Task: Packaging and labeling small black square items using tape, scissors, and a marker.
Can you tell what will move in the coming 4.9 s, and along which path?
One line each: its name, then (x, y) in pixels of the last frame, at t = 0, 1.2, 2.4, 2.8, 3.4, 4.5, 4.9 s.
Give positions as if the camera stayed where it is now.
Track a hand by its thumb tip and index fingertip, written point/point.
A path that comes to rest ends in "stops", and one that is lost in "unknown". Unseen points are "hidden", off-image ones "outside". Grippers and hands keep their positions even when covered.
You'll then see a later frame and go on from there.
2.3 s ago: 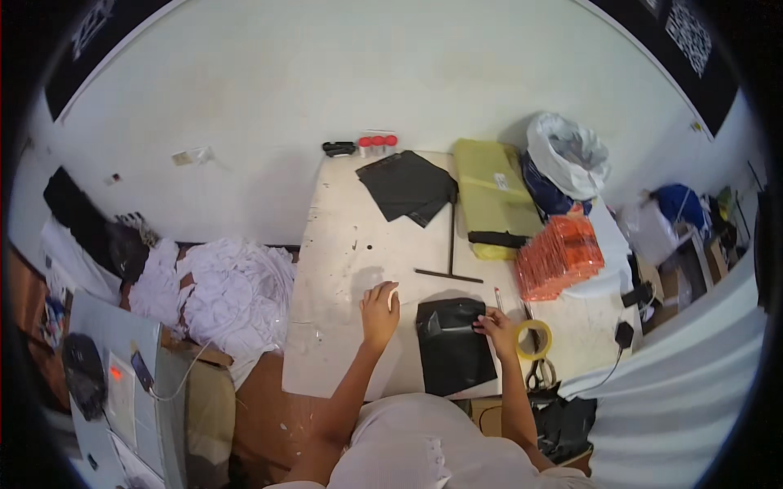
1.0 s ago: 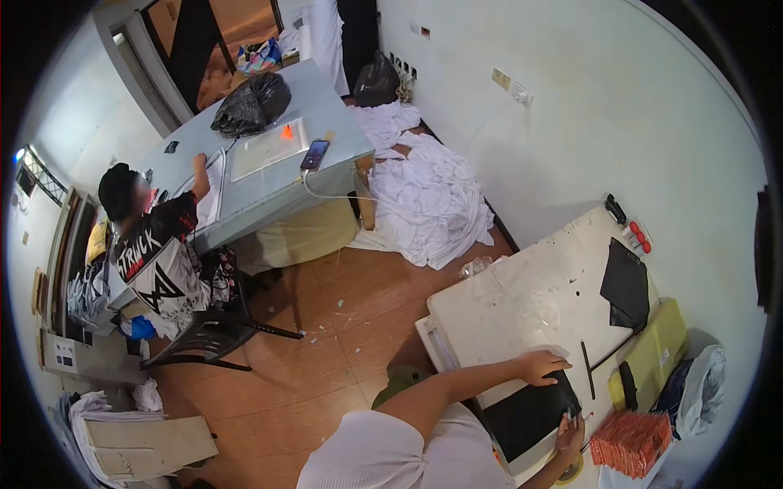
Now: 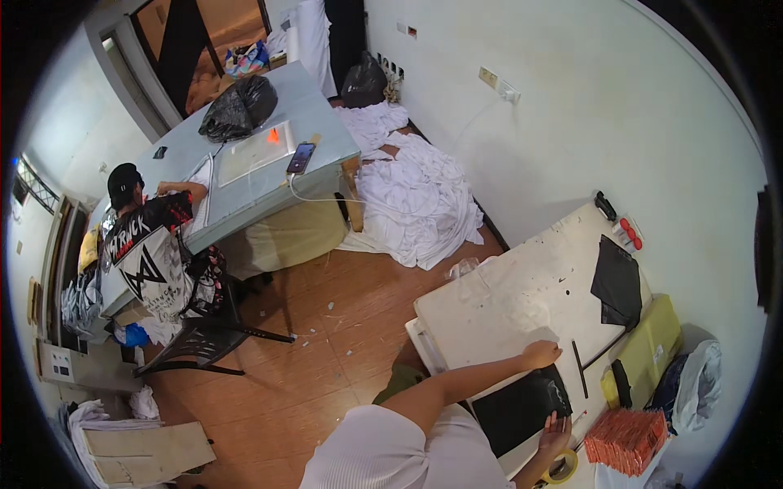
left hand: (562, 349)/(553, 353) (551, 359)/(545, 359) (549, 356)/(536, 363) (548, 368)/(540, 366) (550, 362)/(545, 355) (537, 363)/(540, 363) (529, 366)/(534, 366)
right hand: (572, 418)/(567, 413) (551, 415)/(551, 414) (565, 419)/(564, 416) (562, 419)/(560, 417) (555, 417)/(553, 414) (547, 415)/(547, 414) (540, 420)/(543, 418)

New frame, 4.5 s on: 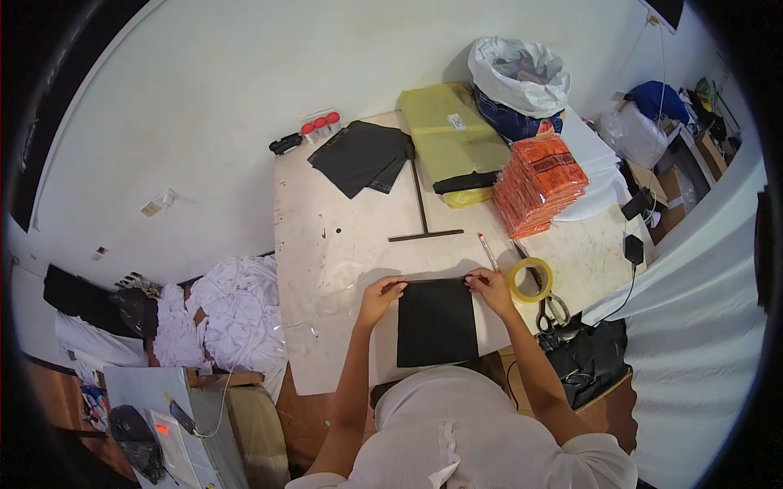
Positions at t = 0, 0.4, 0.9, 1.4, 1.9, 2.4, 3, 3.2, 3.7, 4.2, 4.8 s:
black plastic mailer bag: (437, 322) (437, 325) (438, 326) (438, 326) (438, 324) (436, 327) (429, 313) (427, 312) (427, 309) (413, 294) (416, 287)
orange packet in clear wrap: (551, 165) (551, 165) (551, 165) (551, 165) (551, 165) (551, 165) (551, 165) (547, 160) (598, 204) (537, 285) (531, 280)
left hand: (401, 284)/(404, 279) (402, 294)/(404, 288) (399, 302)/(403, 296) (400, 306)/(404, 301) (399, 316)/(406, 305) (428, 313)/(430, 292) (401, 306)/(396, 290) (398, 305)/(393, 291) (441, 332)/(440, 311) (438, 329)/(449, 309) (428, 320)/(430, 300)
right hand: (469, 278)/(467, 278) (470, 289)/(470, 284) (473, 296)/(472, 292) (473, 300)/(472, 296) (474, 305)/(469, 297) (434, 317)/(436, 290) (577, 176)/(594, 174) (571, 166)/(570, 166) (613, 220)/(615, 212) (559, 288)/(554, 281) (558, 265)/(552, 264)

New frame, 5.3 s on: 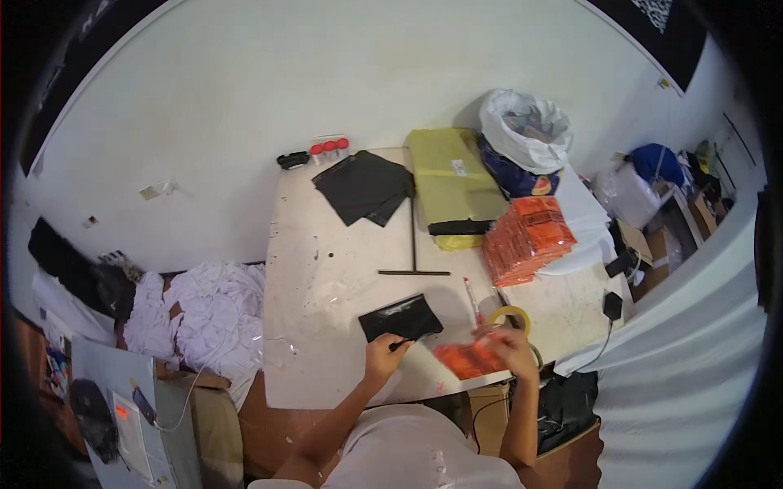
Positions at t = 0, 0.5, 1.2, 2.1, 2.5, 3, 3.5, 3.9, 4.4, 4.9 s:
black plastic mailer bag: (400, 320) (409, 323) (405, 328) (399, 343) (413, 326) (435, 321) (451, 335) (440, 327) stops
orange packet in clear wrap: (471, 358) (449, 383) (454, 367) (461, 354) (448, 339) hidden hidden hidden hidden hidden
left hand: (408, 342)/(402, 340) (415, 348)/(409, 343) (413, 338)/(407, 341) (410, 329)/(402, 330) (414, 307)/(405, 313) (480, 360)/(479, 353) (374, 309)/(356, 278) (371, 301)/(402, 284) (380, 305)/(399, 283) (362, 304)/(389, 266)
right hand: (485, 342)/(481, 342) (443, 378)/(445, 375) (456, 351)/(452, 350) (479, 365)/(473, 348) (456, 354)/(461, 336) (443, 364)/(444, 352) (485, 328)/(465, 311) (471, 333)/(457, 318) (444, 360)/(457, 316) (471, 337)/(462, 309)

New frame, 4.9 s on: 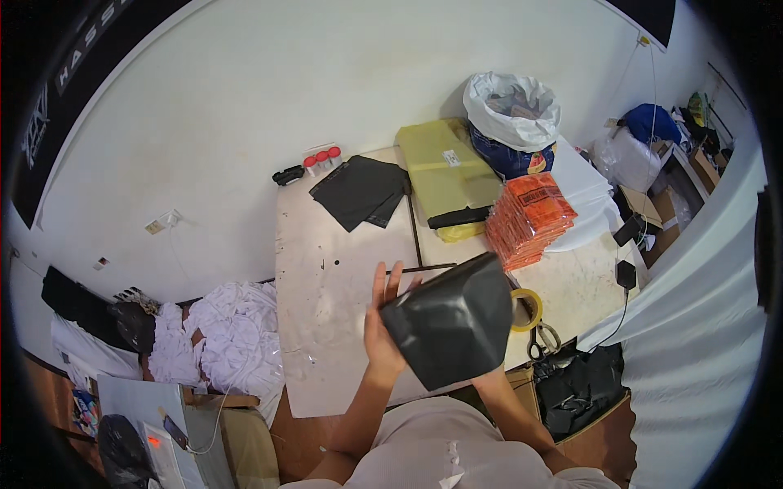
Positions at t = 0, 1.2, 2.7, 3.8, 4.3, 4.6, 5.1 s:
black plastic mailer bag: (449, 320) (433, 294) (428, 322) (423, 335) (421, 334) (420, 339) (443, 323)
orange packet in clear wrap: hidden hidden hidden hidden (436, 333) (433, 341) (458, 324)
left hand: (366, 306)/(390, 266) (384, 305)/(407, 288) (377, 309)/(401, 300) (443, 331)/(424, 301) (420, 325)/(418, 302) (416, 321)/(413, 303) (422, 317)/(418, 301)
right hand: (481, 326)/(471, 300) (461, 298)/(447, 284) (455, 304)/(455, 318) (452, 327)/(458, 321) (450, 317)/(443, 309) (437, 322)/(441, 315) (476, 327)/(476, 325)

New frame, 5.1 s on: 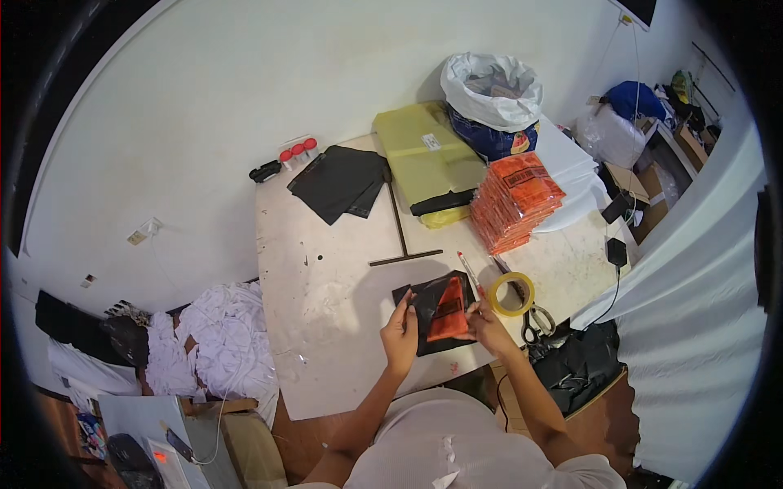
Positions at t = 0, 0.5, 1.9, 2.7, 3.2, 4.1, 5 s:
black plastic mailer bag: (433, 313) (437, 321) (392, 279) (381, 288) (368, 290) (396, 303) (409, 315)
orange packet in clear wrap: (449, 313) (457, 352) hidden hidden hidden hidden hidden
left hand: (411, 309)/(407, 292) (448, 340)/(452, 321) (329, 301)/(347, 275) (336, 317)/(358, 287) (324, 326)/(342, 289) (338, 324)/(367, 306) (371, 314)/(376, 304)
right hand: (467, 315)/(467, 312) (461, 322)/(453, 309) (423, 294)/(402, 281) (436, 319)/(416, 301) (412, 301)/(399, 298) (430, 280)/(421, 282) (463, 287)/(456, 261)

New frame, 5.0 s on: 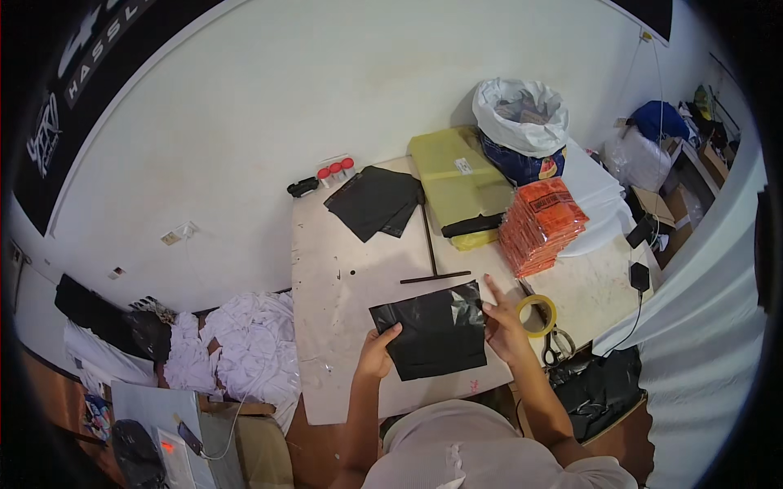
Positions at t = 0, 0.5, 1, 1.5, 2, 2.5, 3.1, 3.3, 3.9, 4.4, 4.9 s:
black plastic mailer bag: (434, 330) (437, 352) (440, 360) (439, 379) (441, 378) (439, 372) (437, 341) (435, 340) (439, 339) (440, 339) (440, 332)
left hand: (398, 327)/(403, 318) (412, 337)/(418, 338) (409, 342)/(415, 347) (394, 367)/(410, 359) (408, 365)/(411, 366) (414, 362)/(402, 365) (406, 326)/(411, 315) (400, 325)/(401, 313) (442, 346)/(442, 328) (444, 346)/(444, 327) (446, 337)/(446, 321)
right hand: (487, 305)/(482, 282) (457, 342)/(452, 335) (463, 338)/(457, 339) (474, 353)/(460, 350) (480, 355)/(466, 357) (474, 359)/(464, 351) (470, 333)/(466, 328) (469, 334)/(464, 329) (475, 328)/(468, 324) (441, 274)/(446, 269) (435, 287)/(446, 288)

